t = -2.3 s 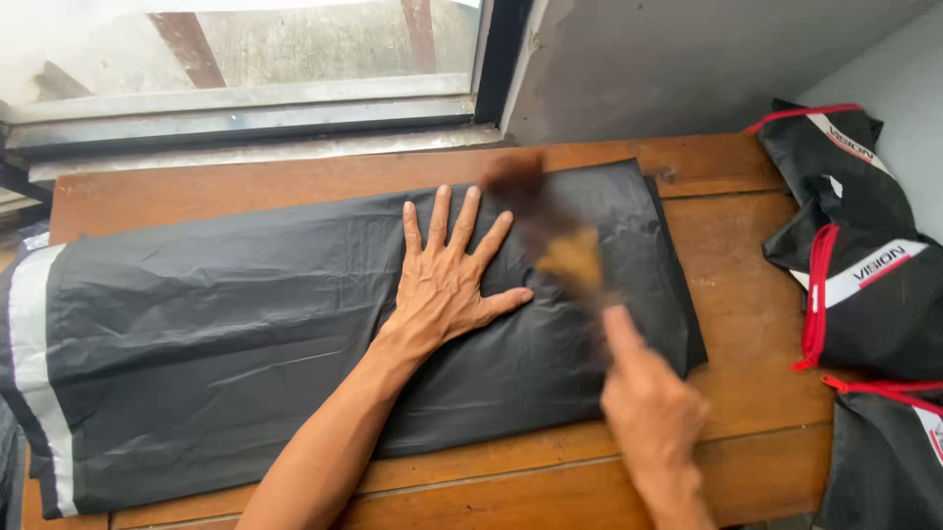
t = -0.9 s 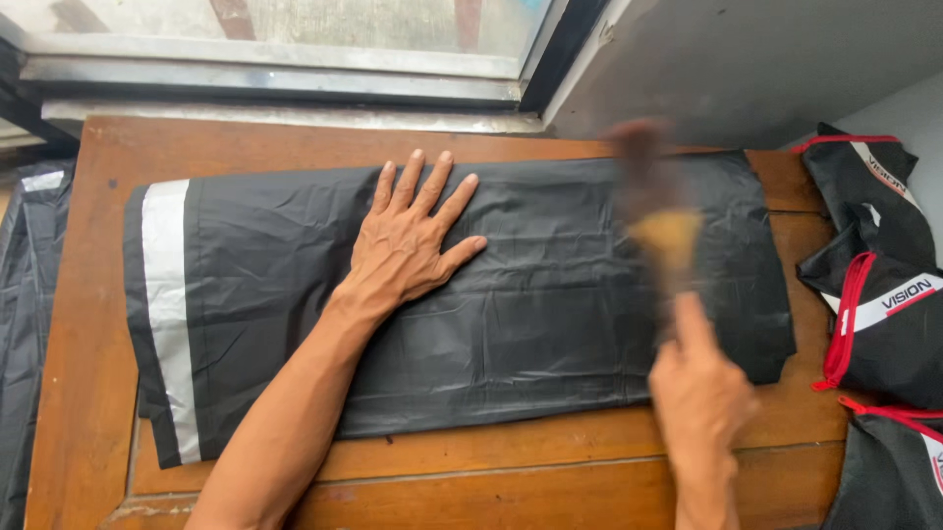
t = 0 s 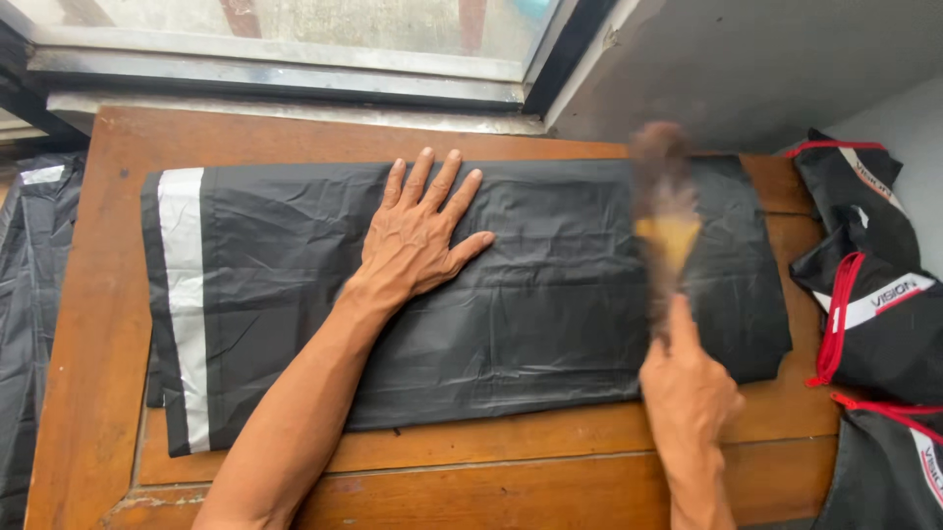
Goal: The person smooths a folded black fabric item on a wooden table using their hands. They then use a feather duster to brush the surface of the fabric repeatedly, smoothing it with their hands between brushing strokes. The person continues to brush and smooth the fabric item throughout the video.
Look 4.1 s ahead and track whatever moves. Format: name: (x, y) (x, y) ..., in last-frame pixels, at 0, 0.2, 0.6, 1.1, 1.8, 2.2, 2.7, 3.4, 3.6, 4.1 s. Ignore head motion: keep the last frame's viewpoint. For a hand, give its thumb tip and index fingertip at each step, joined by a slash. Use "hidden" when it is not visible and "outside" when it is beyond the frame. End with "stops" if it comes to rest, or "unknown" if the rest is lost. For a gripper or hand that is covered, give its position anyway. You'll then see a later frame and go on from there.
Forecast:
black fabric garment with reflective stripe: (469, 294) (469, 294) (469, 294) (469, 294) (469, 294) (469, 294) (477, 266) (472, 256) (467, 252) (432, 360)
brown and yellow feather duster: (667, 240) (551, 248) (445, 319) (162, 331) (753, 313) (863, 319) (920, 351) stops
left hand: (491, 238)/(479, 171) (490, 221)/(479, 155) (526, 234)/(489, 171) (525, 260)/(478, 158) (544, 263)/(493, 150) (506, 437)/(557, 335) (485, 382)/(515, 357) (375, 355)/(429, 312) (389, 326)/(427, 311) (401, 321)/(377, 223)
right hand: (661, 345)/(679, 299) (567, 368)/(586, 309) (477, 393)/(489, 324) (415, 402)/(401, 381) (724, 425)/(758, 372) (774, 412)/(825, 359) (748, 325)/(707, 305) (687, 355)/(721, 299) (700, 325)/(680, 296) (658, 374)/(663, 306)

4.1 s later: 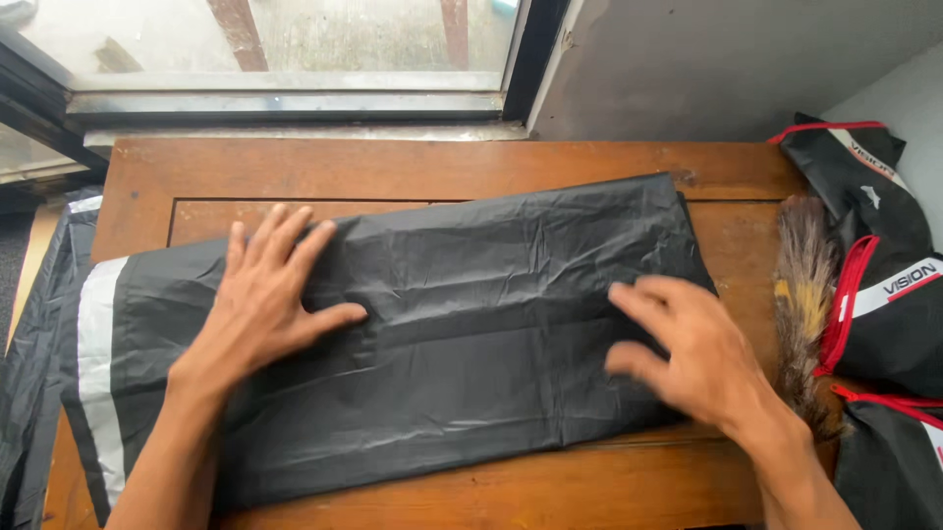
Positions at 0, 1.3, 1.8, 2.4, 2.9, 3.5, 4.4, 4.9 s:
black fabric garment with reflective stripe: (398, 353) (402, 362) (434, 350) (398, 336) (399, 340) (422, 345) (403, 363) (416, 361)
left hand: (357, 314)/(331, 224) (454, 513)/(449, 415) (381, 458)/(399, 419) (388, 422)/(406, 392) (419, 470)/(412, 396) (259, 442)/(293, 414) (268, 255)/(251, 223) (270, 299)/(277, 229)
right hand: (613, 359)/(617, 292) (661, 356)/(701, 304) (733, 315)/(744, 259) (639, 405)/(668, 362) (606, 344)/(572, 337) (771, 400)/(663, 323) (589, 282)/(592, 193) (615, 292)/(616, 199)

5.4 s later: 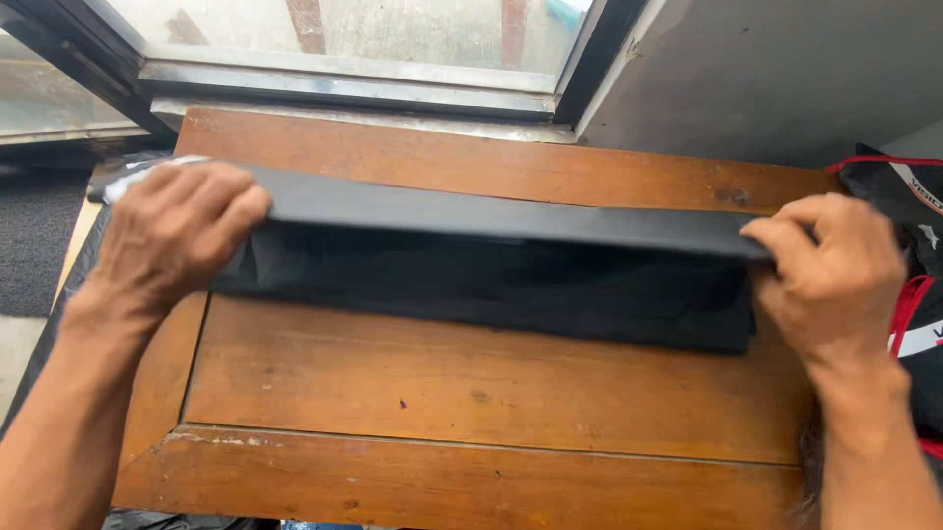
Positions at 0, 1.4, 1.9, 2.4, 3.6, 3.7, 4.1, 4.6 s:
black fabric garment with reflective stripe: (464, 262) (443, 282) (463, 269) (470, 287) (483, 299) (499, 298) (511, 288) (517, 280)
left hand: (243, 186)/(257, 198) (606, 335)/(601, 236) (605, 340)/(606, 239) (606, 387)/(628, 278) (604, 383)/(621, 277) (582, 372)/(594, 268) (549, 330)/(560, 249) (568, 349)/(567, 252)
right hand: (782, 242)/(754, 222) (571, 333)/(618, 250) (607, 255)/(660, 205) (676, 303)/(728, 267) (620, 311)/(670, 262) (633, 302)/(680, 254) (503, 321)/(551, 252) (620, 284)/(677, 231)

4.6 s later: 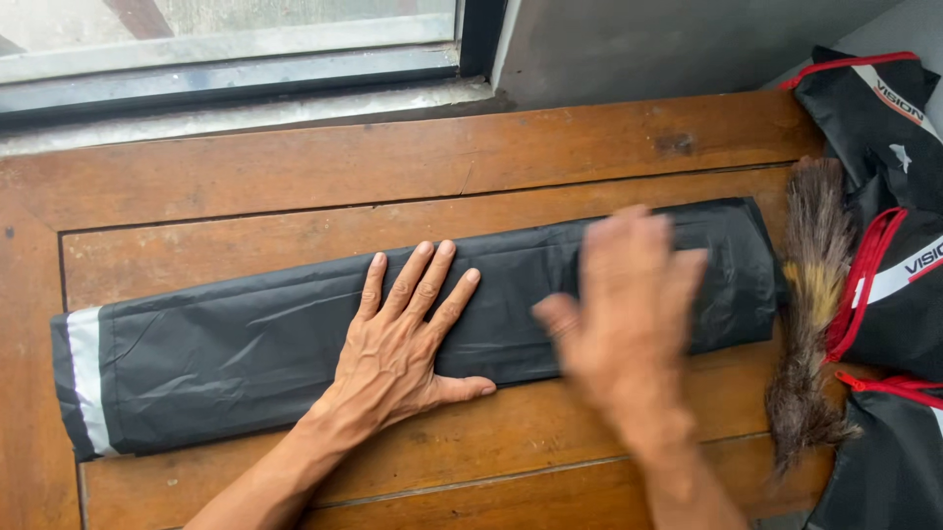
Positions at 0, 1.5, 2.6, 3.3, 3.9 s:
black fabric garment with reflective stripe: (420, 321) (477, 298) (365, 316) (358, 314) (330, 326)
brown and yellow feather duster: (812, 299) (812, 299) (812, 299) (812, 299) (819, 281)
left hand: (497, 385)/(476, 270) (439, 387)/(415, 281) (281, 355)/(225, 279) (250, 405)/(165, 292) (491, 373)/(497, 280)
right hand: (543, 304)/(602, 225) (546, 251)/(621, 198) (217, 384)/(258, 265) (529, 274)/(582, 209) (781, 317)/(836, 289)

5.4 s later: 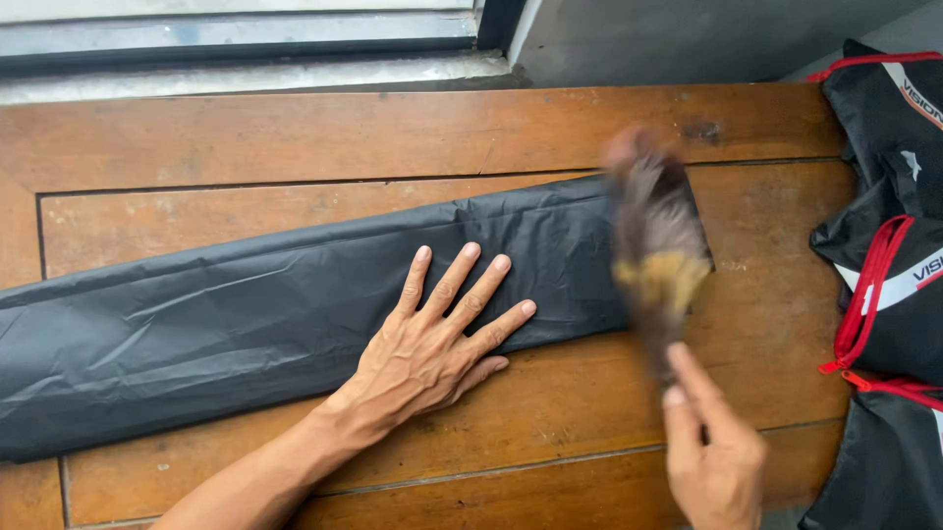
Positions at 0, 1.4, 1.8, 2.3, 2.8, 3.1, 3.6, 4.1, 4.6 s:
black fabric garment with reflective stripe: (324, 309) (388, 294) (501, 256) (491, 257) (479, 267) stops
brown and yellow feather duster: (659, 277) (579, 271) (496, 301) (637, 239) (590, 239) (243, 317) (361, 261) (562, 235) (370, 307)
left hand: (508, 359)/(535, 305) (481, 356)/(476, 261) (475, 356)/(464, 271) (473, 357)/(473, 269) (239, 279)/(154, 210) (132, 306)/(88, 226) (194, 294)/(106, 208) (231, 299)/(129, 215) (411, 383)/(368, 273)
right hand: (677, 395)/(680, 353) (639, 376)/(627, 327) (567, 406)/(555, 354) (632, 349)/(644, 303) (616, 350)/(637, 303) (307, 446)/(285, 373) (389, 372)/(401, 298) (580, 344)/(597, 282) (429, 419)/(411, 354)

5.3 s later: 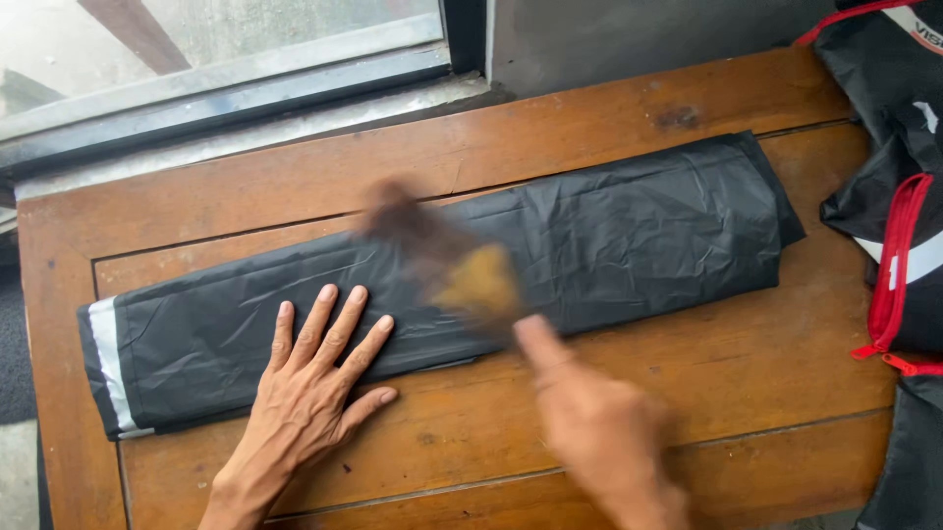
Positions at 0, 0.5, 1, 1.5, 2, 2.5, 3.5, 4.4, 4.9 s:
brown and yellow feather duster: (471, 280) (519, 262) (656, 216) (700, 196) (594, 243) (661, 218) (828, 223) stops
left hand: (396, 390)/(390, 319) (556, 326)/(545, 237) (548, 308)/(535, 226) (552, 309)/(539, 227) (551, 309)/(540, 226) (551, 308)/(540, 227) (566, 341)/(541, 229) (572, 315)/(549, 216) (570, 322)/(550, 218)
right hand: (548, 384)/(532, 323) (561, 382)/(554, 322) (706, 329)/(707, 273) (698, 324)/(704, 266) (647, 356)/(642, 298) (710, 334)/(708, 277) (586, 297)/(631, 220) (609, 186)/(663, 101) (697, 161)/(751, 116)

